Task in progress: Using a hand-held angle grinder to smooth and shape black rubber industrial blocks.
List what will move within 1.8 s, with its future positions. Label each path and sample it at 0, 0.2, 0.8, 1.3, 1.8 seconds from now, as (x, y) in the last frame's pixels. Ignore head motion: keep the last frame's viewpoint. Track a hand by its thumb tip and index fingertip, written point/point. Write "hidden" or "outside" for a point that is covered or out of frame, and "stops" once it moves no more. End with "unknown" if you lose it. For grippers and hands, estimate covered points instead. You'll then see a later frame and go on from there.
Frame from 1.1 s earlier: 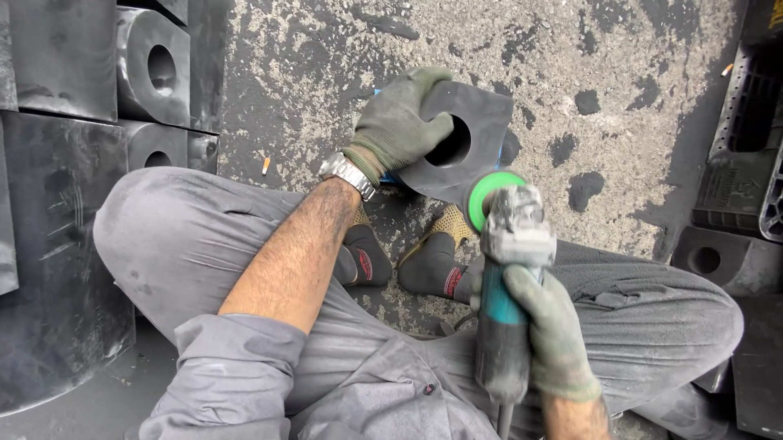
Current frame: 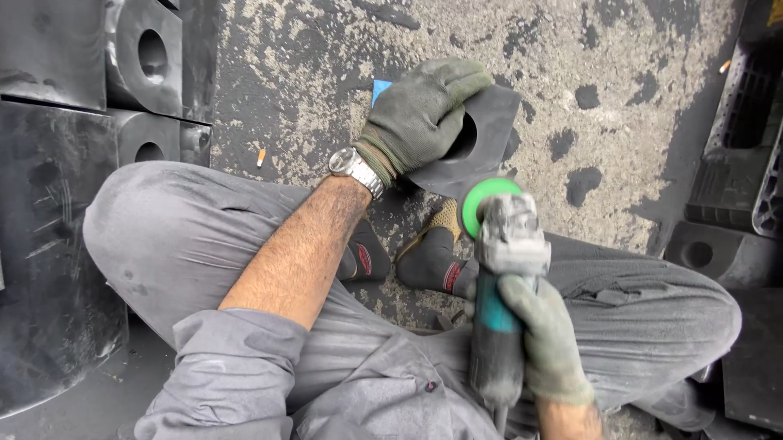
teal angle grinder with green disc: (503, 291) (516, 271) (504, 296) (506, 290) (490, 282)
right hand: (513, 281)/(488, 273) (527, 254)/(498, 251) (516, 285)/(489, 272) (515, 279)/(491, 280) (498, 269)/(477, 265)

